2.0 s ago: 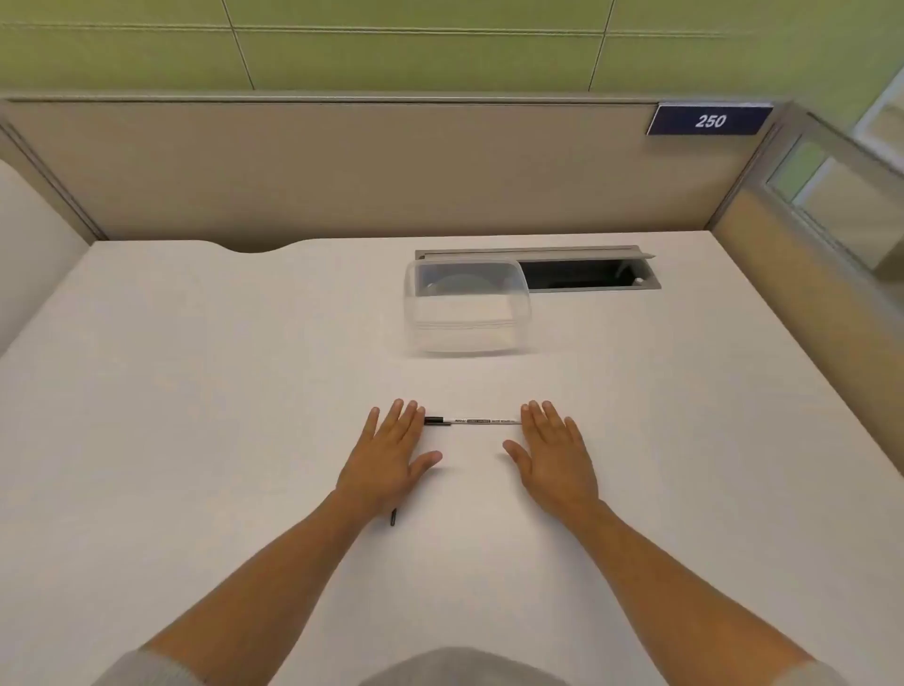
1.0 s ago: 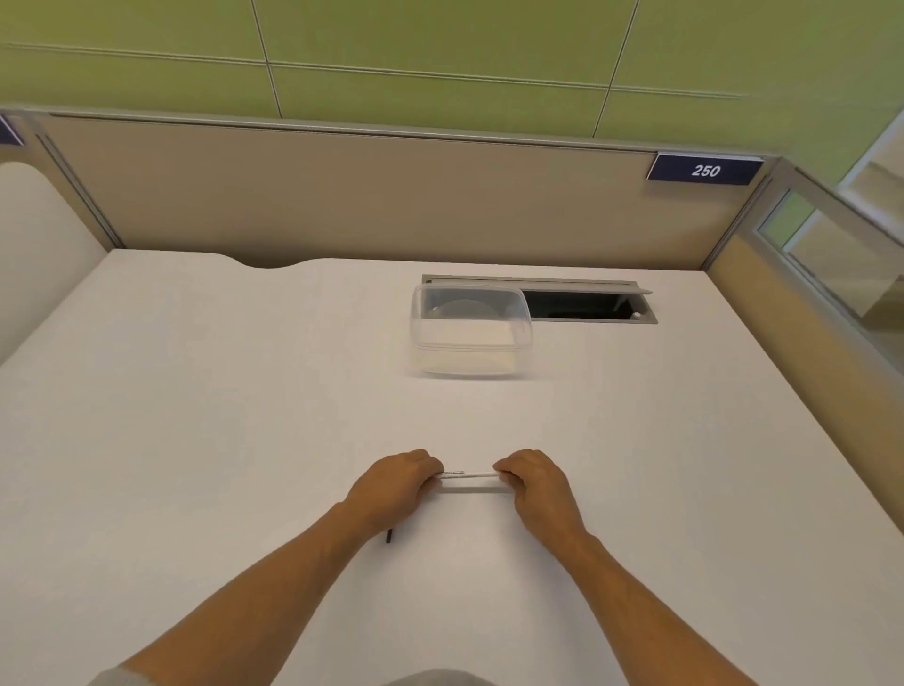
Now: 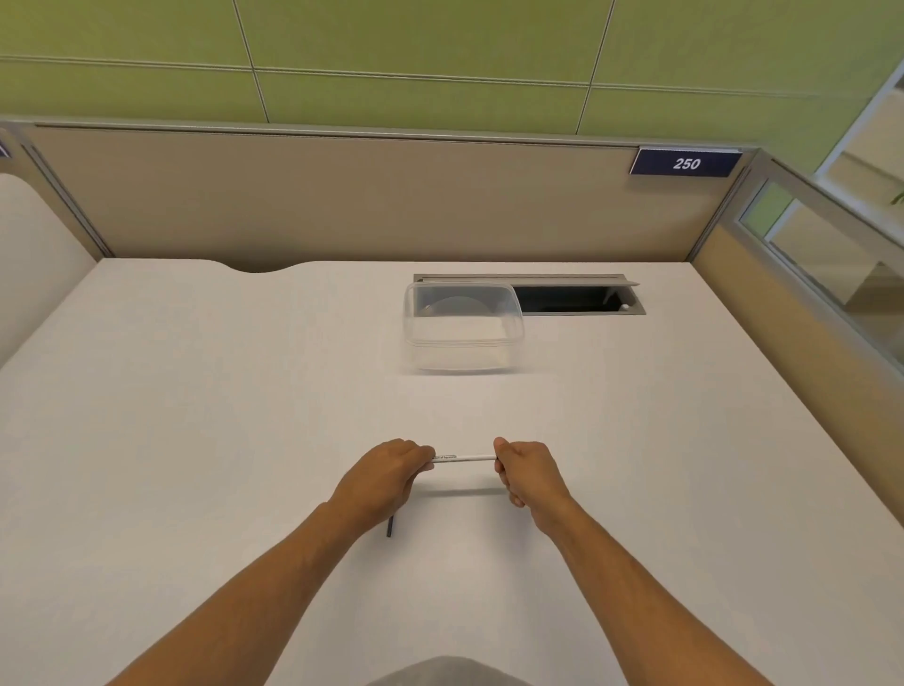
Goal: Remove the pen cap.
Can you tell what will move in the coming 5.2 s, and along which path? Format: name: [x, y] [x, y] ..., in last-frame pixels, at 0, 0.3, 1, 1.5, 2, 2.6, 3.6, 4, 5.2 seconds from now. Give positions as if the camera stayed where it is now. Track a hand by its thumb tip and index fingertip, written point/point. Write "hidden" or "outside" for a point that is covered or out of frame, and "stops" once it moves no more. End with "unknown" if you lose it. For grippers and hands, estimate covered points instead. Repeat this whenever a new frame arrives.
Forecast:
white pen barrel with black capped end: [449, 460] [446, 455] [443, 449] stops
left hand: [424, 459]/[424, 461] [421, 453]/[418, 459] [412, 446]/[408, 462] [413, 442]/[403, 458] [417, 446]/[407, 462] [410, 438]/[408, 448] [414, 436]/[409, 447] [412, 434]/[411, 442] [415, 442]/[413, 446]
right hand: [499, 442]/[499, 472] [497, 436]/[494, 468] [499, 437]/[491, 445] [498, 453]/[490, 450] [496, 450]/[491, 458] [496, 428]/[487, 438] [491, 427]/[489, 462] [486, 440]/[486, 439] [494, 451]/[491, 445]

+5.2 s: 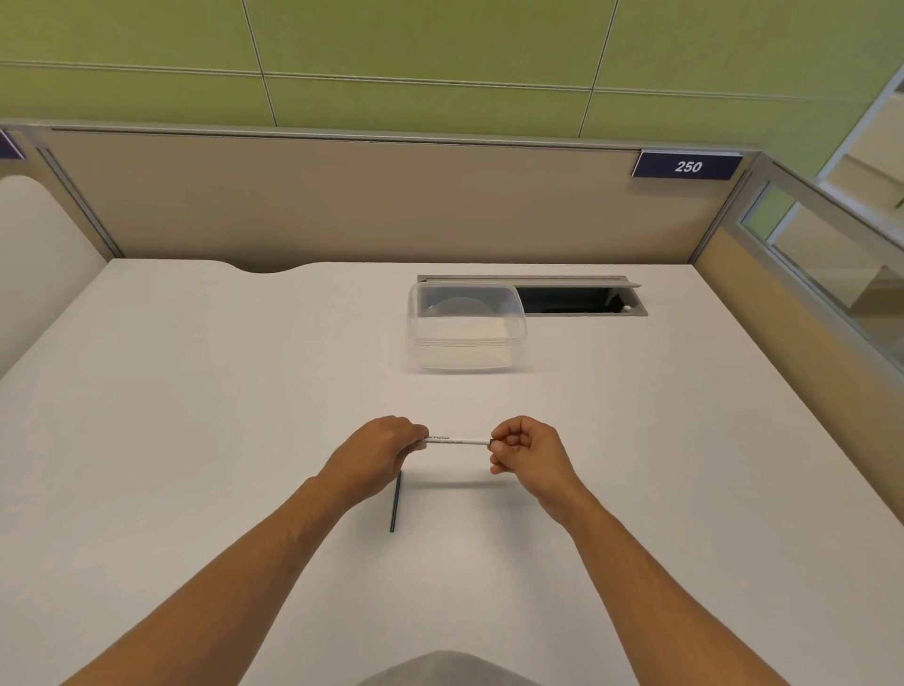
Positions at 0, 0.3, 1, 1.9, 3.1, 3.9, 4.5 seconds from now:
right hand: [496, 448]/[493, 442] [496, 419]/[489, 448] [495, 419]/[488, 450] [490, 446]/[485, 442] [489, 431]/[486, 459] [489, 444]/[485, 455] [498, 449]/[486, 441]

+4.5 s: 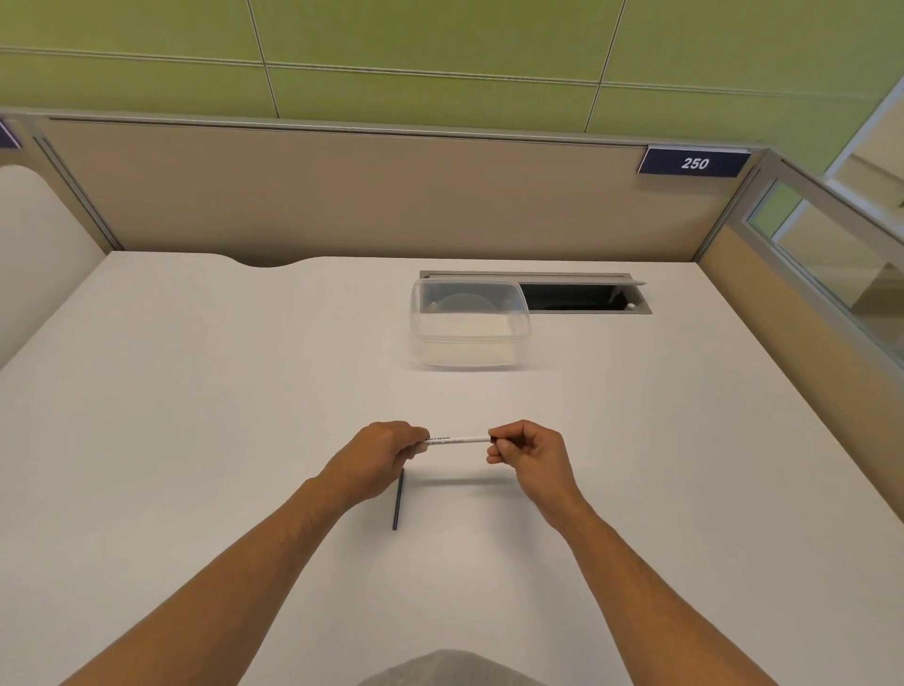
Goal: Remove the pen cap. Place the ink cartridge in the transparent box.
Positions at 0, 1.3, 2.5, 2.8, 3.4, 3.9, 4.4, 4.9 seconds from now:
white pen barrel with black capped end: [441, 441] [435, 445] [451, 457] [479, 432] [517, 422] [495, 423] [523, 422] [538, 416]
left hand: [411, 440]/[416, 454] [418, 442]/[418, 448] [437, 456]/[439, 447] [447, 453]/[433, 399] [486, 487]/[458, 439] [484, 487]/[457, 441] [485, 472]/[472, 450] [472, 454]/[471, 456]
right hand: [502, 447]/[490, 439] [533, 482]/[536, 486] [479, 461]/[478, 456] [500, 463]/[501, 466] [498, 441]/[498, 437] [483, 432]/[483, 439] [503, 430]/[501, 440] [515, 421]/[511, 438]

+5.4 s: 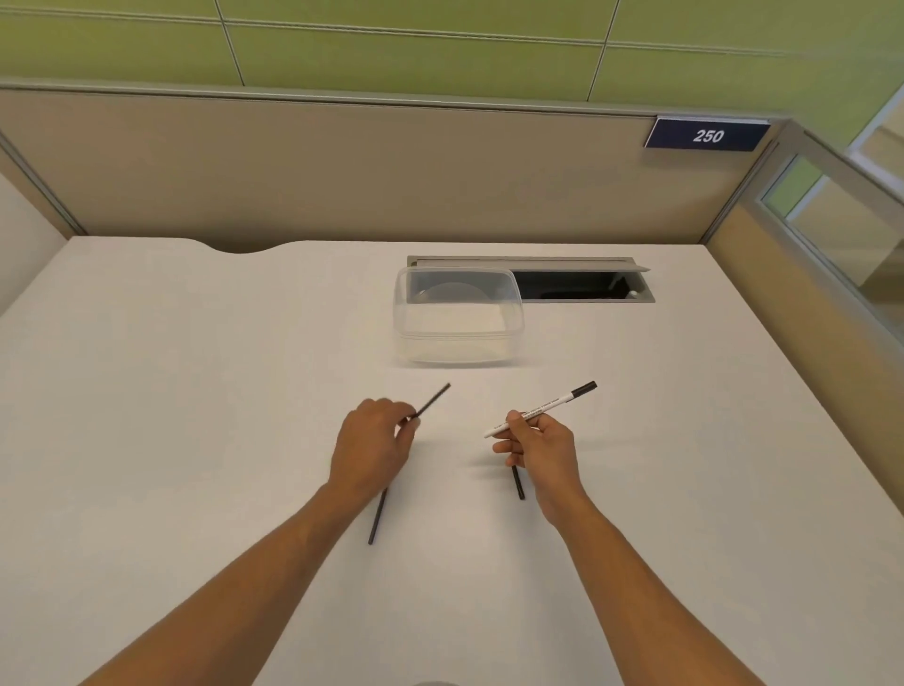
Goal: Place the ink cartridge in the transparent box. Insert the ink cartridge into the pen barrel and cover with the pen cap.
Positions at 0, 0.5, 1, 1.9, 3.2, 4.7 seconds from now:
white pen barrel with black capped end: [541, 409] [530, 396] [522, 390] [521, 399] [520, 446] [497, 439]
thin dark ink cartridge: [425, 406] [441, 294] [450, 309] [434, 331] stops
thin dark ink cartridge: [380, 511] [380, 511] [380, 511] [380, 511] [420, 464] [430, 427]
left hand: [413, 418]/[410, 416] [438, 308]/[433, 293] [445, 321]/[432, 313] [408, 346]/[396, 339] [418, 460]/[416, 468] [448, 434]/[436, 429]
right hand: [511, 414]/[503, 429] [501, 400]/[492, 415] [494, 396]/[488, 410] [491, 405]/[485, 416] [488, 447]/[480, 461] [472, 426]/[453, 432]

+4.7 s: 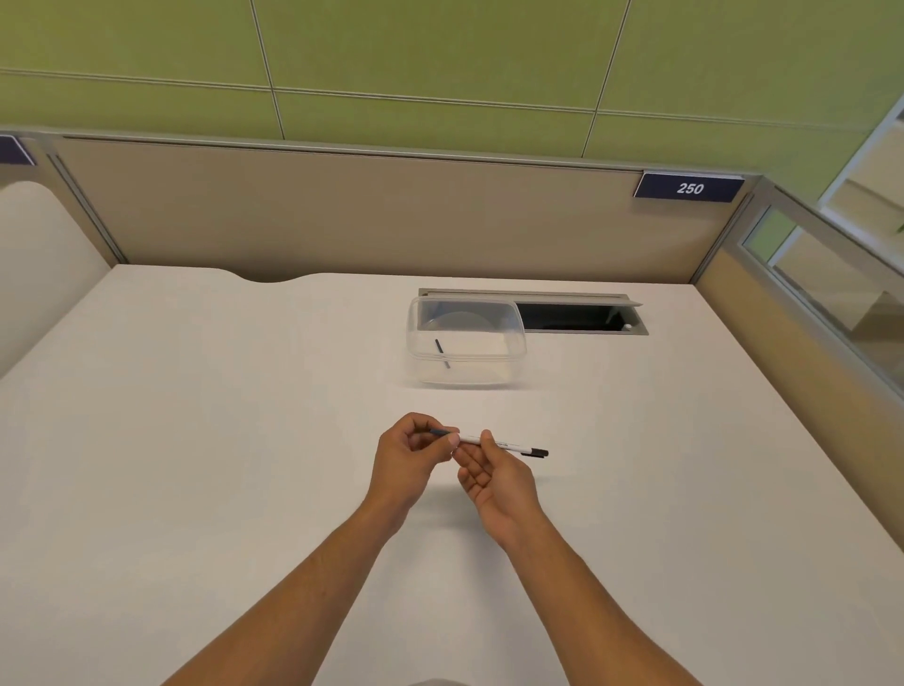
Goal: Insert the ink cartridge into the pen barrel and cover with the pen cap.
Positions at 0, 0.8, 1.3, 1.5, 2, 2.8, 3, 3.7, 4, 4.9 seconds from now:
white pen barrel with black capped end: [501, 447] [485, 444] [444, 432] [433, 442] [418, 436] [408, 445] [404, 447] [405, 452] [408, 453] [449, 448]
short black pen end cap: hidden hidden hidden [519, 493] [497, 461] [473, 437] [476, 442] hidden hidden hidden
left hand: [457, 438]/[446, 433] [472, 442]/[473, 433] [445, 413]/[441, 409] [449, 417]/[446, 410] [447, 431]/[451, 427] [454, 439]/[461, 431] [456, 446]/[462, 438] [470, 455]/[474, 451] [470, 456]/[472, 455] [424, 444]/[430, 450]
right hand: [479, 434]/[461, 440] [474, 430]/[447, 438] [518, 480]/[524, 481] [518, 497]/[527, 491] [513, 469]/[504, 466] [488, 443]/[480, 443] [492, 447]/[481, 448] [473, 455]/[476, 456] [469, 458]/[472, 461] [505, 453]/[504, 455]

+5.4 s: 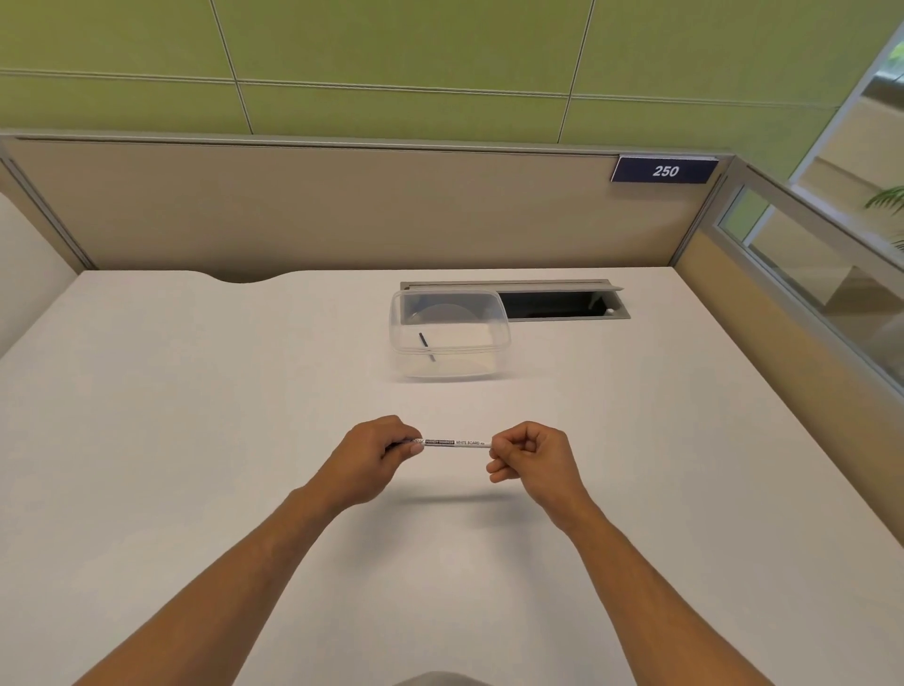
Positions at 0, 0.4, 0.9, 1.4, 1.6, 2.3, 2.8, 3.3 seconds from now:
left hand: [416, 443]/[420, 452] [412, 444]/[416, 452] [418, 442]/[421, 451] [425, 457]/[433, 444] [416, 447]/[424, 438] [407, 434]/[416, 423] [404, 443]/[411, 426] [422, 450]/[401, 421]
right hand: [495, 444]/[495, 450] [487, 443]/[488, 450] [490, 442]/[490, 449] [504, 439]/[504, 446] [510, 438]/[508, 443] [501, 428]/[495, 426] [495, 436]/[494, 425] [485, 449]/[507, 417]

